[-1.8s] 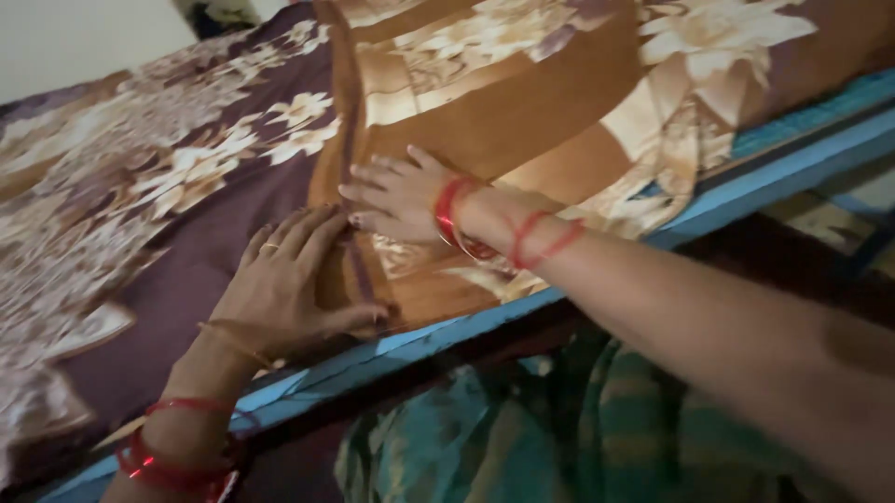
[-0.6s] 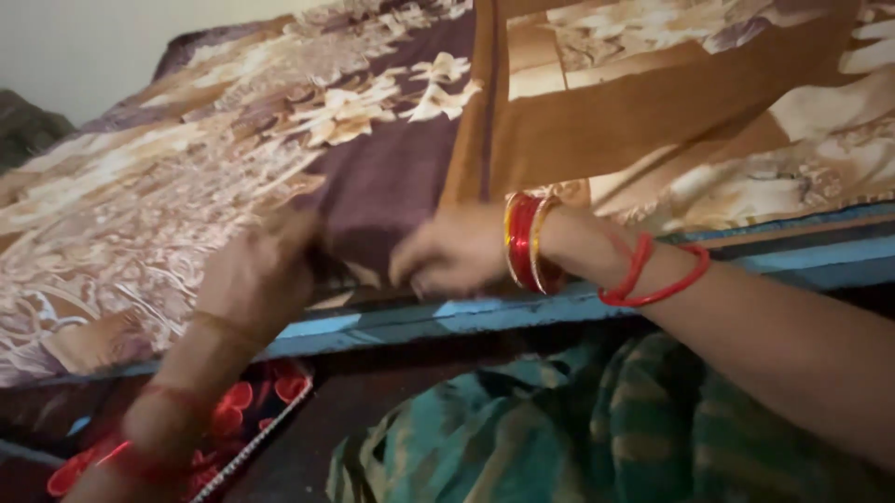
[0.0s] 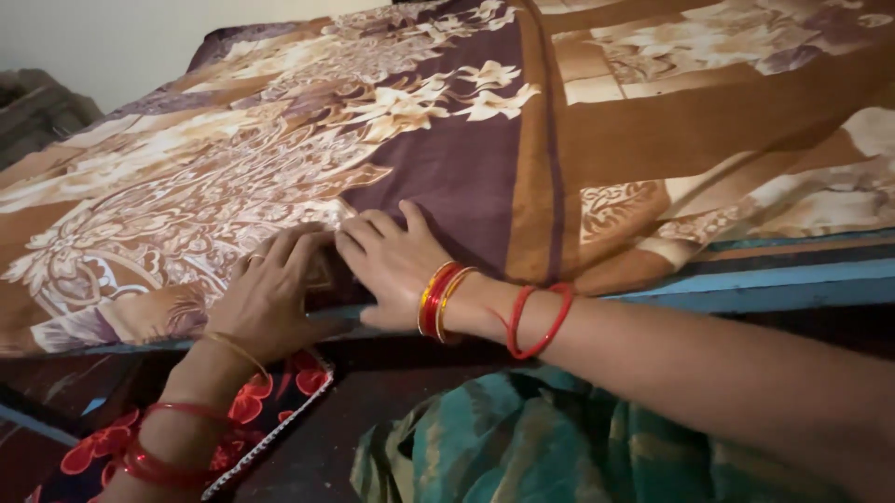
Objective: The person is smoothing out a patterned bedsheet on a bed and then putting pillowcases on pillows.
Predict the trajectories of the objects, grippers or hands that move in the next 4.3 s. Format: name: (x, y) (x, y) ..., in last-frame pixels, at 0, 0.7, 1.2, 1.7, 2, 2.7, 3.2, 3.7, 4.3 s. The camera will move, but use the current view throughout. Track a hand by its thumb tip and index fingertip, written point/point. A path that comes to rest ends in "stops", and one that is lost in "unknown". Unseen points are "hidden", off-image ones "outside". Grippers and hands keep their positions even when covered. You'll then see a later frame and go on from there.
brown and purple floral bedsheet: (454, 147) (446, 140) (443, 157) (415, 159) (401, 166) (379, 161) (379, 160) (380, 163) (408, 142)
left hand: (344, 324)/(330, 232) (252, 287)/(264, 277) (278, 277)/(278, 255) (180, 245)/(151, 237) (139, 251)/(91, 248) (104, 239)/(100, 215) (99, 252)/(82, 249) (138, 202)/(137, 189) (256, 178)/(244, 163)
right hand: (368, 310)/(342, 237) (329, 293)/(316, 287) (283, 181)/(277, 154) (239, 223)/(228, 207) (261, 237)/(252, 199) (200, 232)/(191, 203) (203, 315)/(163, 272) (224, 324)/(211, 300) (303, 219)/(279, 184)

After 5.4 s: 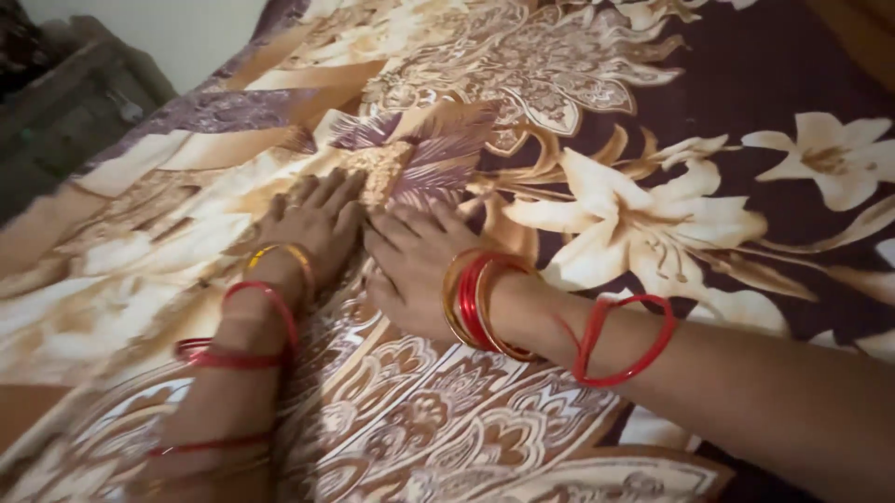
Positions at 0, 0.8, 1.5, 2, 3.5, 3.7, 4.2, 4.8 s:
brown and purple floral bedsheet: (517, 217) (498, 421) (463, 366) (430, 347) (436, 350) (447, 362) (457, 355) (432, 301)
left hand: (355, 212)/(357, 175) outside/(135, 422) outside outside (123, 391)/(128, 323) (132, 390)/(148, 319) (43, 371)/(31, 318) (123, 310)/(129, 268)
right hand: (376, 280)/(375, 231) outside/(267, 468) outside/(77, 446) outside/(44, 467) (250, 398)/(273, 334) (126, 487)/(167, 395) (164, 469)/(183, 415) (256, 248)/(272, 204)

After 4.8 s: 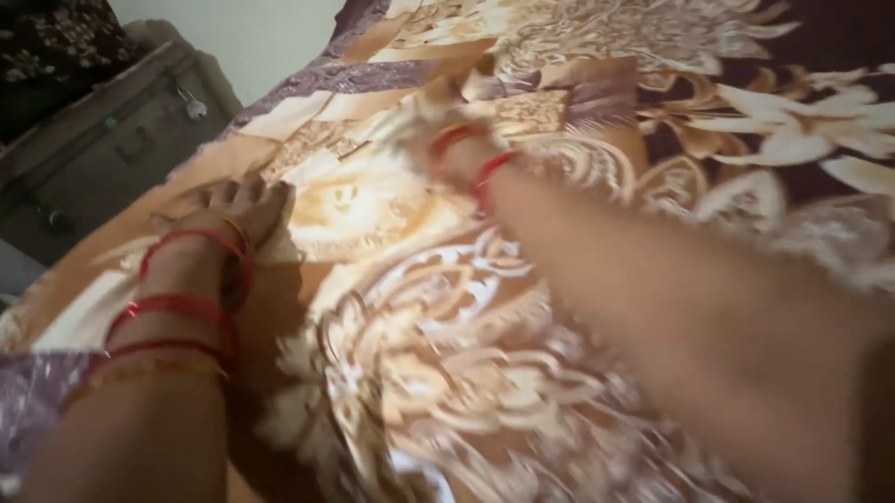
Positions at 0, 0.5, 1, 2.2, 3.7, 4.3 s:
brown and purple floral bedsheet: (559, 210) (559, 218) (630, 232) (864, 266) outside outside
left hand: (294, 215)/(284, 190) (230, 180)/(233, 195) (318, 279)/(288, 240) (680, 285)/(630, 215) outside outside
right hand: (419, 157)/(421, 128) (228, 309)/(223, 276) (408, 339)/(367, 252) (816, 329)/(765, 212) outside outside

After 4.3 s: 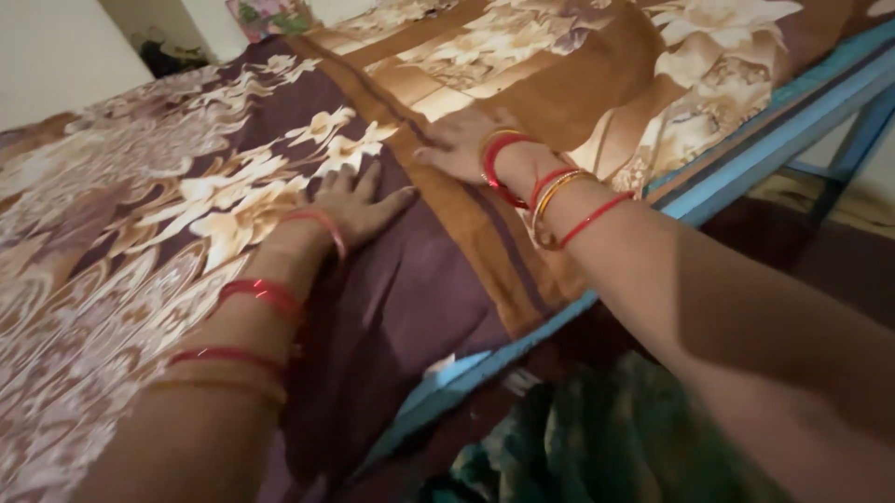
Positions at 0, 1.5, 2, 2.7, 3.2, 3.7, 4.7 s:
brown and purple floral bedsheet: (329, 168) (250, 244) (204, 277) (171, 284) (141, 296) (84, 344) outside
left hand: (399, 212)/(408, 192) (112, 344)/(82, 311) (98, 385)/(72, 337) (27, 389)/outside outside outside outside
right hand: (418, 160)/(424, 134) (211, 343)/(186, 299) (140, 332)/(158, 273) (21, 351)/(8, 312) outside outside outside

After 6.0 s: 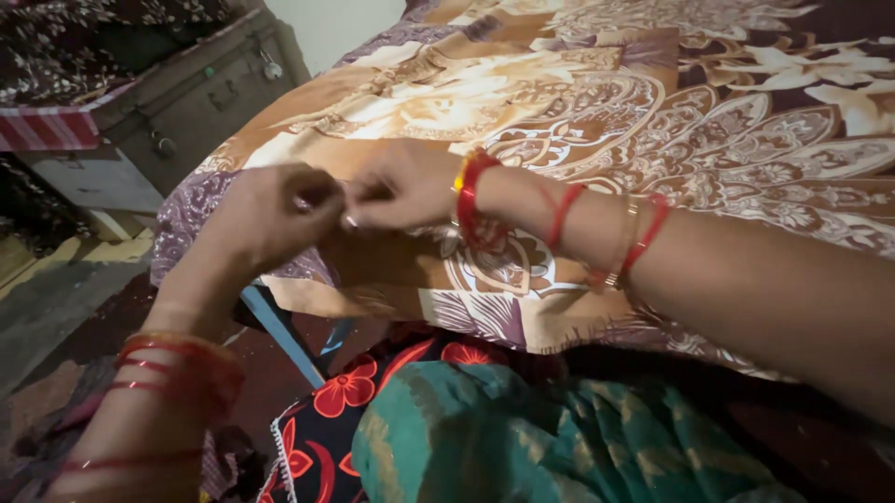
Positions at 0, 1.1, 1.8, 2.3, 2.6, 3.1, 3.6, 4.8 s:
brown and purple floral bedsheet: (601, 140) (527, 143) (549, 154) (596, 148) (602, 134) (564, 125) (545, 94) (565, 130)
left hand: (344, 212)/(337, 205) (231, 157)/(227, 150) (262, 199)/(225, 187) (395, 183)/(392, 153) (410, 101)/(401, 90) (436, 111)/(437, 94) (404, 63)/(397, 53) (332, 185)/(324, 143)
right hand: (363, 223)/(359, 214) (248, 160)/(236, 142) (325, 247)/(280, 191) (433, 289)/(411, 209) (443, 147)/(434, 140) (447, 95)/(448, 80) (408, 66)/(402, 53) (354, 207)/(336, 162)

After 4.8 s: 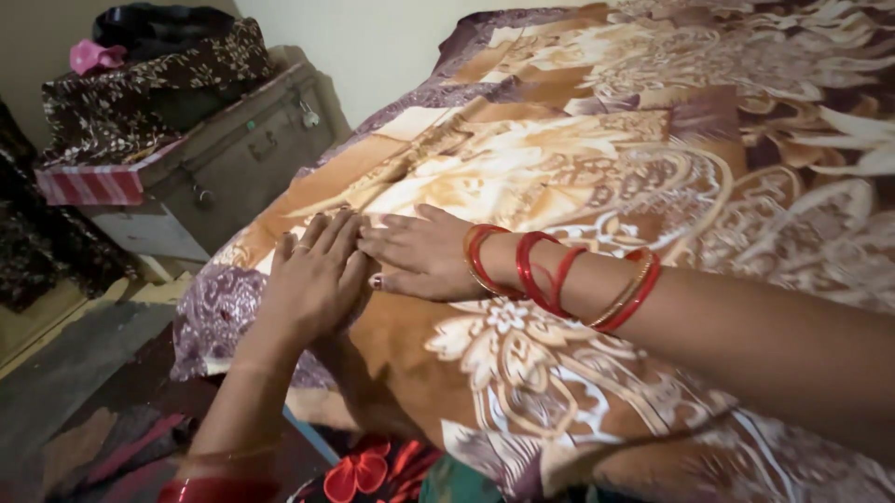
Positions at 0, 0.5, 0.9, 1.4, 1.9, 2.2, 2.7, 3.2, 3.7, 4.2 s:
brown and purple floral bedsheet: (601, 210) (652, 228) (661, 224) (626, 182) (618, 183) (639, 205) (699, 243) (688, 189) (667, 137) (663, 120)
left hand: (360, 264)/(354, 220) (432, 250)/(412, 215) (446, 233)/(449, 203) (490, 168)/(476, 148) (498, 149)/(482, 130) (503, 189)/(505, 171) (509, 250)/(503, 201) (502, 168)/(497, 153) (569, 102)/(569, 87) (615, 96)/(601, 84)
right hand: (380, 290)/(365, 240) (492, 235)/(477, 183) (517, 223)/(496, 188) (525, 141)/(525, 126) (519, 151)/(516, 129) (526, 184)/(515, 150) (538, 266)/(505, 220) (536, 187)/(516, 158) (582, 99)/(596, 87) (672, 102)/(676, 84)

